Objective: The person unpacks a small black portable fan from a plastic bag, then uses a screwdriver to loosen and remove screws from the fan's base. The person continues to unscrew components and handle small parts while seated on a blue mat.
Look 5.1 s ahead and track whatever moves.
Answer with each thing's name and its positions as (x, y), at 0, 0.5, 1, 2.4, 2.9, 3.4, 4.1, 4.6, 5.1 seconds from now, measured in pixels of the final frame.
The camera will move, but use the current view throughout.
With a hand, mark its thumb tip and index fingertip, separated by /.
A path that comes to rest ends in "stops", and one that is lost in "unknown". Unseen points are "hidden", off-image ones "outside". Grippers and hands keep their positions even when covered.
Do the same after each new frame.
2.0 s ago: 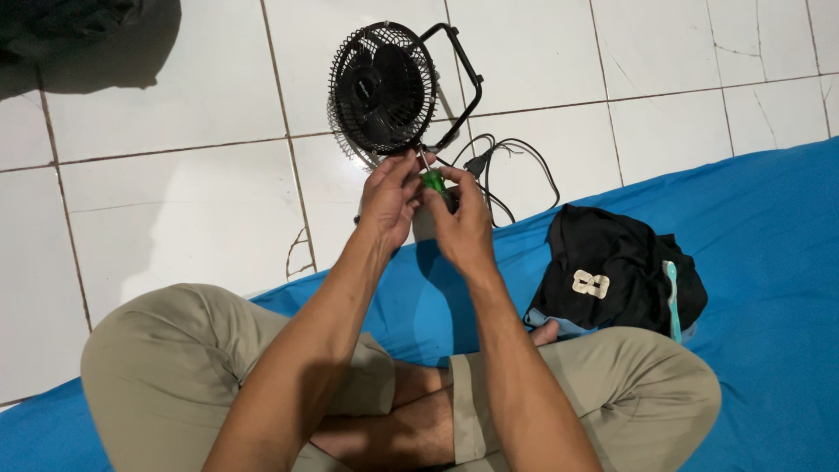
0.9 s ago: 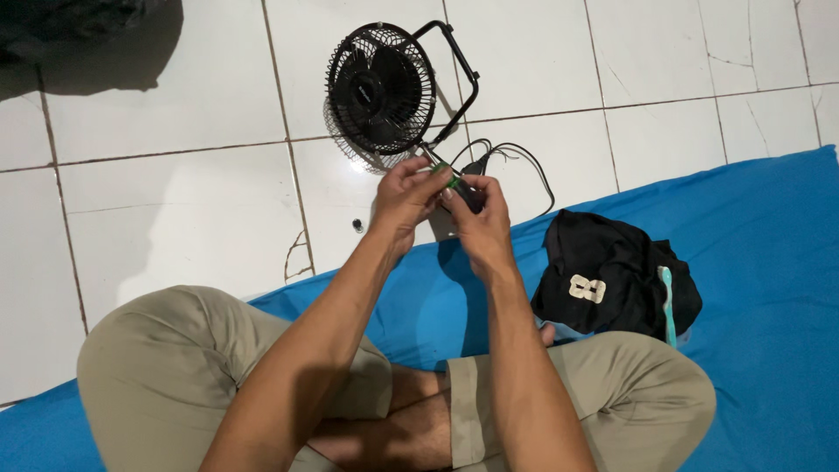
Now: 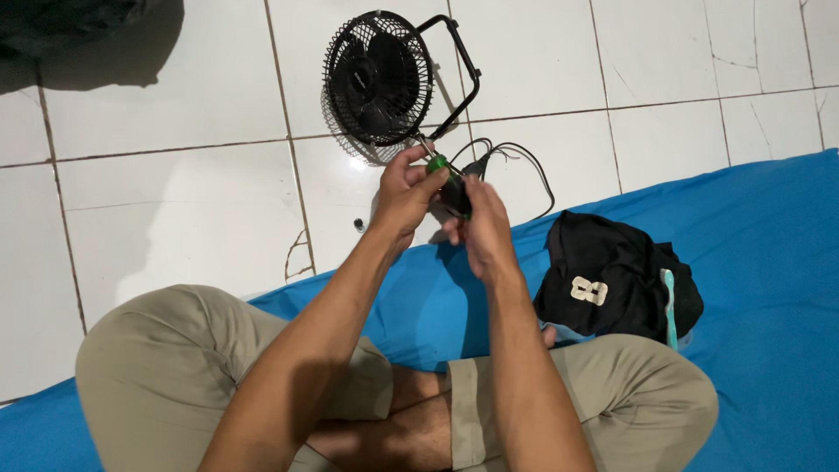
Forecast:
small black portable fan: (380, 77) (380, 77) (380, 77) (380, 77) (380, 77) (373, 103) (365, 128) stops
green and black screwdriver: (446, 178) (445, 175) (445, 173) (446, 168) (439, 168) (441, 189) (446, 195) (448, 201) (447, 203)
left hand: (445, 171)/(432, 151) (444, 167)/(431, 145) (443, 165)/(433, 144) (440, 164)/(426, 147) (417, 14)/outside (399, 74)/(353, 32) (393, 95)/(341, 55) (401, 101)/(339, 60) (401, 102)/(340, 61)
right hand: (466, 183)/(455, 189) (453, 186)/(460, 179) (447, 188)/(453, 176) (466, 178)/(454, 180) (460, 178)/(453, 176) (460, 182)/(441, 200) (443, 204)/(446, 183) (441, 215)/(453, 187) (438, 212)/(446, 186)

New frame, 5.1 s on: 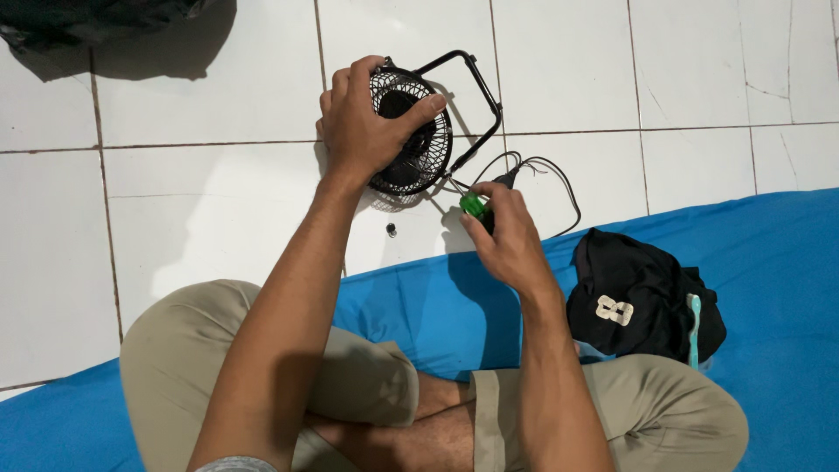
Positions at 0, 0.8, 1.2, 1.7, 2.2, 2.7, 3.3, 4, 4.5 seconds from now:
left hand: (439, 107)/(382, 66) (440, 108)/(383, 64) (439, 105)/(382, 65) (441, 110)/(382, 66) (441, 114)/(384, 67) (443, 114)/(386, 66) (441, 113)/(384, 65) (450, 123)/(396, 65) (449, 120)/(395, 64)
right hand: (467, 215)/(476, 191) (456, 193)/(459, 181) (456, 186)/(459, 181) (456, 188)/(458, 186) (454, 187)/(454, 189) (456, 188)/(453, 189) (459, 189)/(462, 195) (450, 184)/(447, 197) (450, 186)/(450, 190)

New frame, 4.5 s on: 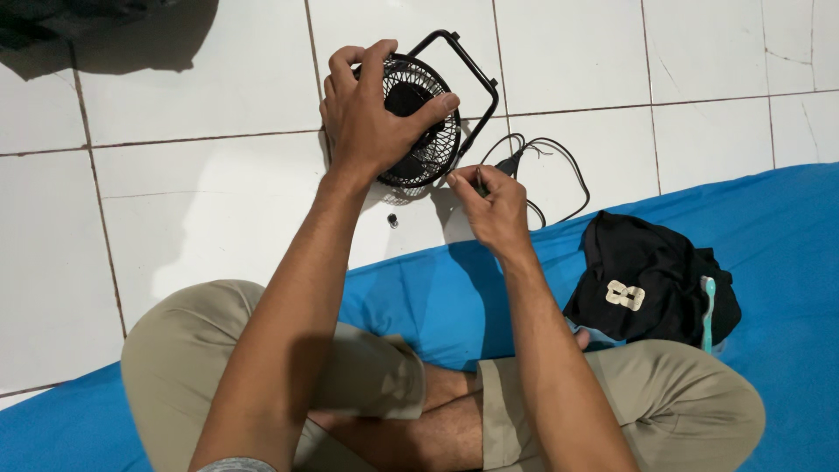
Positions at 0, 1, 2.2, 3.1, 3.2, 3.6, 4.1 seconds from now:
green and black screwdriver: (484, 195) (481, 226) (479, 225) (481, 226) (478, 230) stops
left hand: (450, 106)/(392, 49) (457, 109)/(397, 47) (463, 119)/(404, 57) stops

